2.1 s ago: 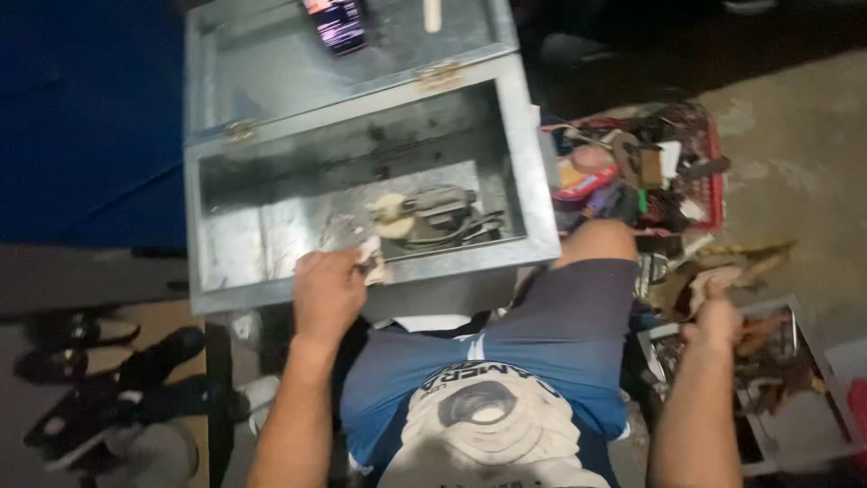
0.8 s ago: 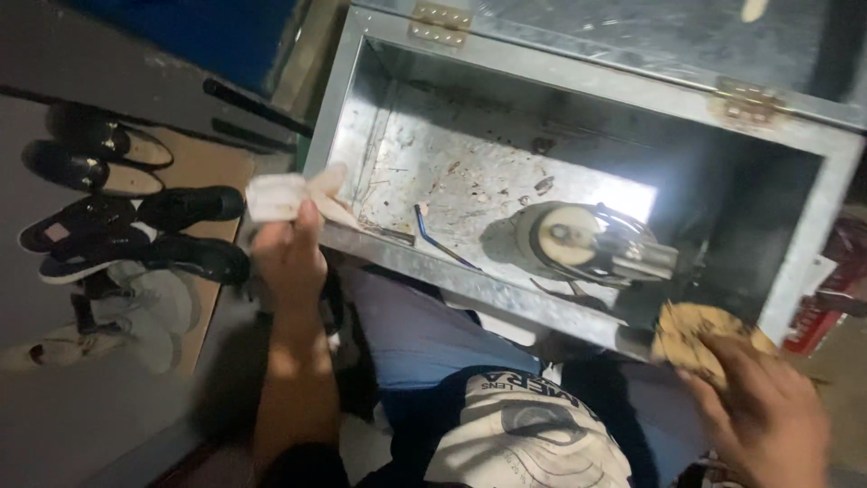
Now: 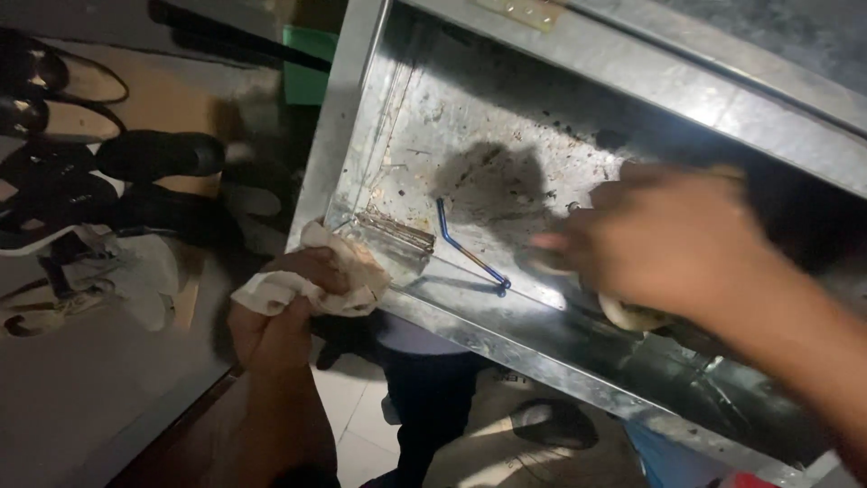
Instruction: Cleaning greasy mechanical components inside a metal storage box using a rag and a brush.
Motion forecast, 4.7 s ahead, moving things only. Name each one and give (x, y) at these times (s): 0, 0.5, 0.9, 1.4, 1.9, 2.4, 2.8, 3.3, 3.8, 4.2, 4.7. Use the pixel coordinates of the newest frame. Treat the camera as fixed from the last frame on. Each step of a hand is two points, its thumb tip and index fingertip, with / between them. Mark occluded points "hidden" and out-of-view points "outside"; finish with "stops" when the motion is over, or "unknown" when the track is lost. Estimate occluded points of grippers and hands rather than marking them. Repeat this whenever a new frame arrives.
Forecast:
stained white rag: (325, 275) (319, 274) (321, 263) (322, 259) (322, 256) (331, 254) (317, 277) (315, 256) (323, 261) (325, 255) (314, 240)
brown sheet of sandpaper: (567, 260) (469, 168) (378, 153) (376, 196) (379, 202) (450, 148) outside outside outside outside outside
greasy steel wrench: (398, 229) (398, 229) (398, 229) hidden hidden hidden hidden hidden hidden outside outside
long steel wrench: (396, 237) (396, 237) (396, 237) hidden hidden hidden hidden hidden hidden hidden outside
left hand: (300, 304)/(312, 282) (293, 301)/(310, 284) (300, 289)/(312, 277) (304, 285)/(316, 266) (308, 283)/(322, 250) (319, 273)/(329, 243) (320, 288)/(323, 291) (311, 265)/(328, 243) (320, 274)/(341, 254) (322, 264)/(339, 246) (311, 248)/(321, 225)
right hand: (570, 270)/(578, 247) (432, 237)/(417, 213) (393, 183)/(403, 175) (403, 223)/(409, 215) (405, 215)/(414, 204) (466, 193)/(485, 158) outside outside outside outside outside

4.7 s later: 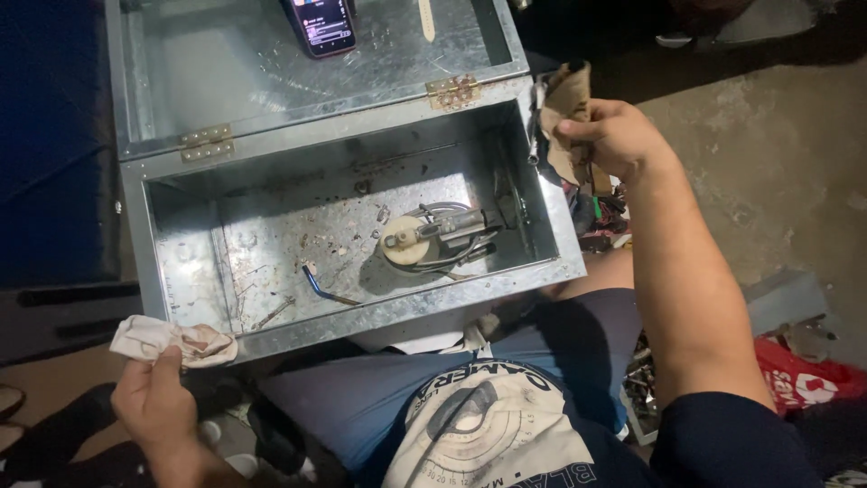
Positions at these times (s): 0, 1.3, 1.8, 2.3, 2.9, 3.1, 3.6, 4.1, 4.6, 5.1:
stained white rag: (172, 342) (177, 338) (163, 334) (181, 343) (185, 320) (178, 320) (170, 324) (172, 328) (168, 325) (177, 318)
brown sheet of sandpaper: (569, 122) (589, 116) (634, 195) (434, 166) (271, 294) (273, 288) (278, 293) (287, 282) (301, 250) (286, 198)
left hand: (172, 348)/(174, 329) (174, 346)/(174, 331) (164, 348)/(176, 340) (185, 357)/(190, 340) (184, 338)/(182, 329) (179, 336)/(176, 324) (170, 337)/(171, 319) (174, 339)/(177, 322) (168, 333)/(172, 318) (176, 331)/(182, 315)
right hand: (562, 125)/(558, 120) (582, 106)/(574, 106) (664, 203)/(664, 211) (435, 196)/(428, 157) (286, 296)/(291, 286) (292, 299)/(300, 295) (291, 291)/(295, 284) (285, 294)/(281, 288) (286, 294)/(279, 285) (324, 205)/(305, 188)

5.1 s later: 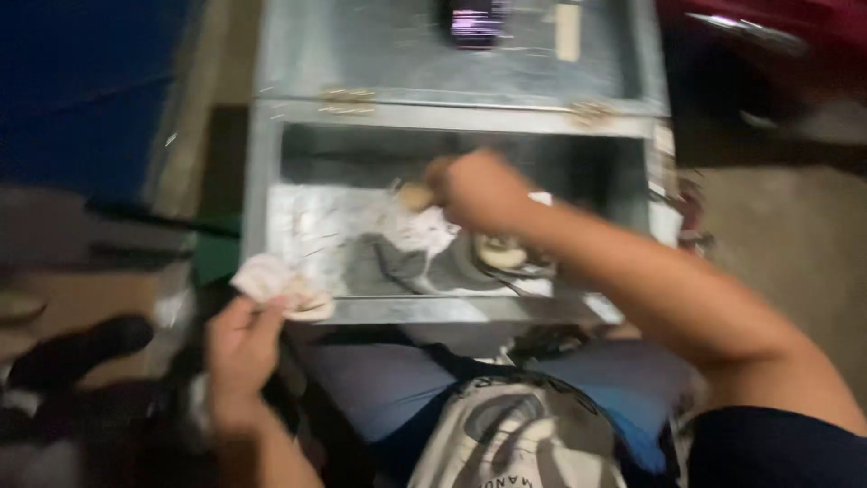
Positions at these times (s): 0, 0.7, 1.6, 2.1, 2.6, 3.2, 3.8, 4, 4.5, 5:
stained white rag: (282, 287) (282, 271) (290, 276) (291, 274) (329, 266) (481, 282) (497, 244) (520, 255) (511, 245) (504, 249)
brown sheet of sandpaper: (417, 194) (708, 289) (711, 303) (703, 313) (677, 296) (664, 292) (554, 285) (546, 282) (538, 294) (547, 296)
small steel wrench: hidden hidden (698, 274) (701, 279) (675, 259) hidden hidden hidden hidden (533, 254)
left hand: (280, 301)/(285, 286) (284, 278)/(291, 270) (290, 283)/(299, 267) (292, 279)/(303, 275) (327, 281)/(332, 248) (428, 300)/(469, 218) (496, 225)/(514, 186) (507, 227)/(527, 202) (532, 236)/(530, 237) (458, 235)/(491, 211)
right hand: (453, 208)/(436, 188) (702, 279)/(700, 260) (709, 284)/(691, 281) (715, 298)/(700, 278) (682, 290)/(692, 270) (679, 297)/(687, 281) (555, 289)/(550, 263) (551, 284)/(546, 258) (543, 289)/(539, 262) (547, 289)/(541, 267)

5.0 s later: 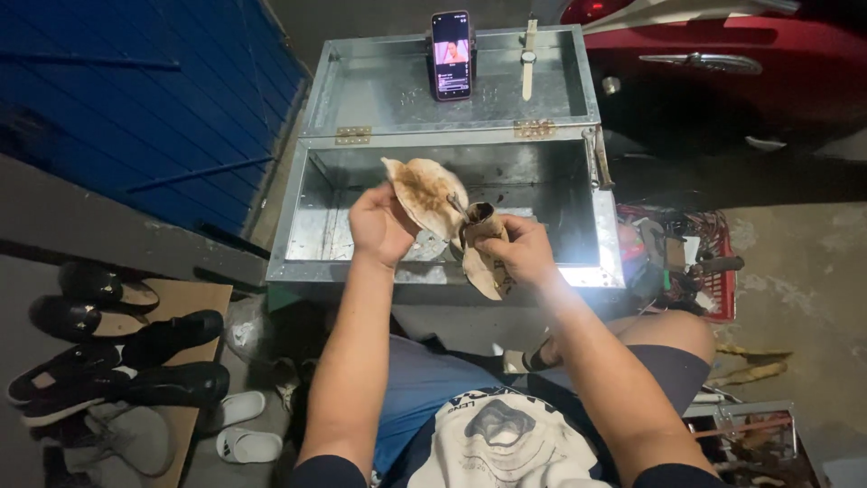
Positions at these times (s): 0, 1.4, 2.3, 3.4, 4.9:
stained white rag: (427, 195) (435, 215) (436, 218) (433, 216) (457, 242)
brown sheet of sandpaper: (484, 251) (479, 255) (482, 256) (487, 241) (497, 236)
left hand: (390, 182)/(413, 166) (436, 207)/(440, 201) (436, 210)/(441, 206) (433, 204)/(441, 203) (456, 233)/(454, 235)
right hand: (482, 244)/(478, 228) (477, 245)/(475, 234) (485, 247)/(482, 237) (488, 231)/(483, 223) (494, 219)/(490, 212)

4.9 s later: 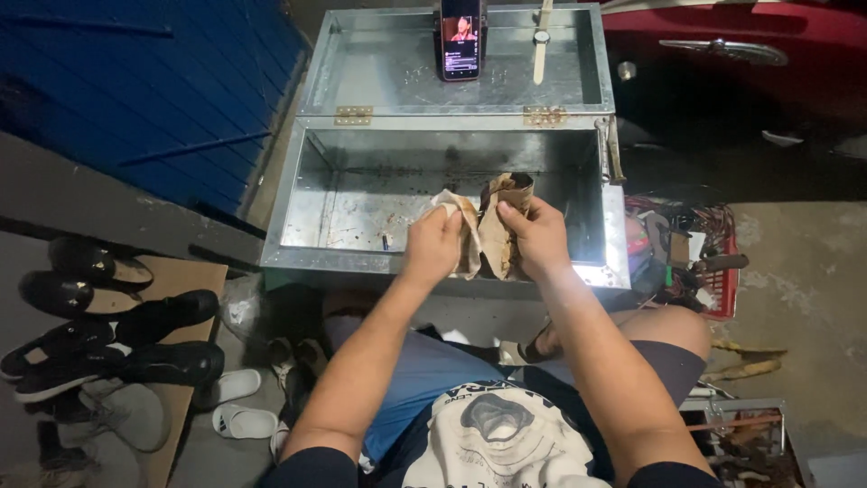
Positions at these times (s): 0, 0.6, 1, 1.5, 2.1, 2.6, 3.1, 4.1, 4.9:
stained white rag: (462, 228) (420, 188) (427, 181) (410, 170) (478, 213) (472, 219) (369, 165) (449, 211) (416, 223)
brown sheet of sandpaper: (504, 224) (503, 225) (489, 234) (486, 238) (491, 247) (489, 247) (511, 223) (500, 228) (499, 233)
small steel wrench: hidden (474, 192) (471, 199) (460, 205) hidden hidden (481, 193) (476, 204) (479, 189)
left hand: (462, 218)/(459, 221) (399, 166)/(416, 164) (396, 178)/(419, 163) (415, 186)/(414, 181) (460, 218)/(468, 213) (459, 214)/(458, 213) (351, 168)/(353, 146) (435, 194)/(441, 191) (399, 207)/(403, 207)
right hand: (502, 205)/(498, 198) (502, 210)/(504, 198) (494, 227)/(502, 221) (487, 232)/(492, 226) (494, 228)/(495, 220) (489, 225)/(495, 222) (507, 210)/(509, 200) (499, 215)/(494, 211) (492, 214)/(492, 206)

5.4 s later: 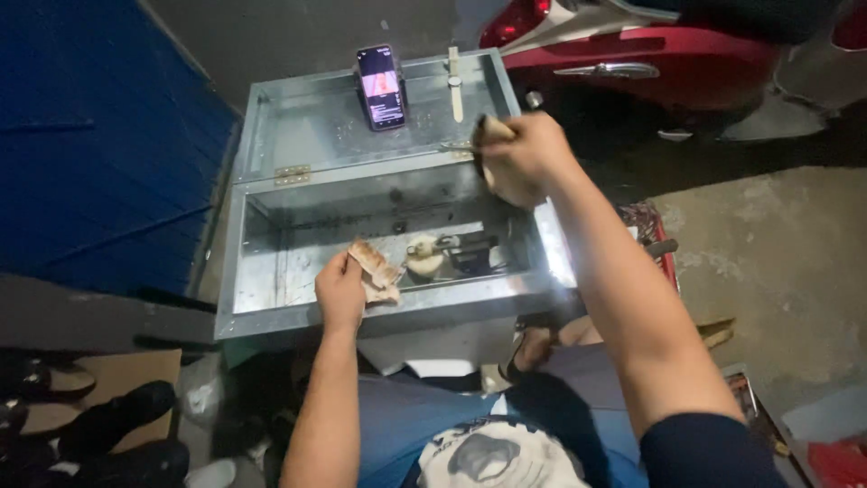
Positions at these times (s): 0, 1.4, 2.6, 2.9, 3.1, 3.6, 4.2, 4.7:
stained white rag: (375, 271) (378, 262) (381, 267) (378, 265) (378, 267) (383, 235) (388, 216) (401, 225)
brown sheet of sandpaper: (501, 163) (522, 107) (561, 186) (568, 186) (571, 189) (588, 191) (476, 240) (451, 255)
small steel wrench: (461, 148) hidden (445, 156) stops
greasy steel wrench: (536, 161) (536, 161) (536, 161) (536, 161) (552, 166) (560, 169) (420, 219) (422, 236)
left hand: (355, 244)/(358, 245) (365, 243)/(371, 242) (367, 250)/(374, 244) (357, 249)/(368, 241) (358, 250)/(368, 243) (366, 240)/(370, 225) (362, 222)/(371, 194) (402, 211)/(405, 206)
right hand: (489, 139)/(492, 131) (504, 70)/(539, 72) (556, 182)/(553, 173) (554, 187)/(558, 176) (560, 182)/(565, 175) (579, 185)/(584, 174) (464, 240)/(463, 226) (441, 252)/(441, 240)

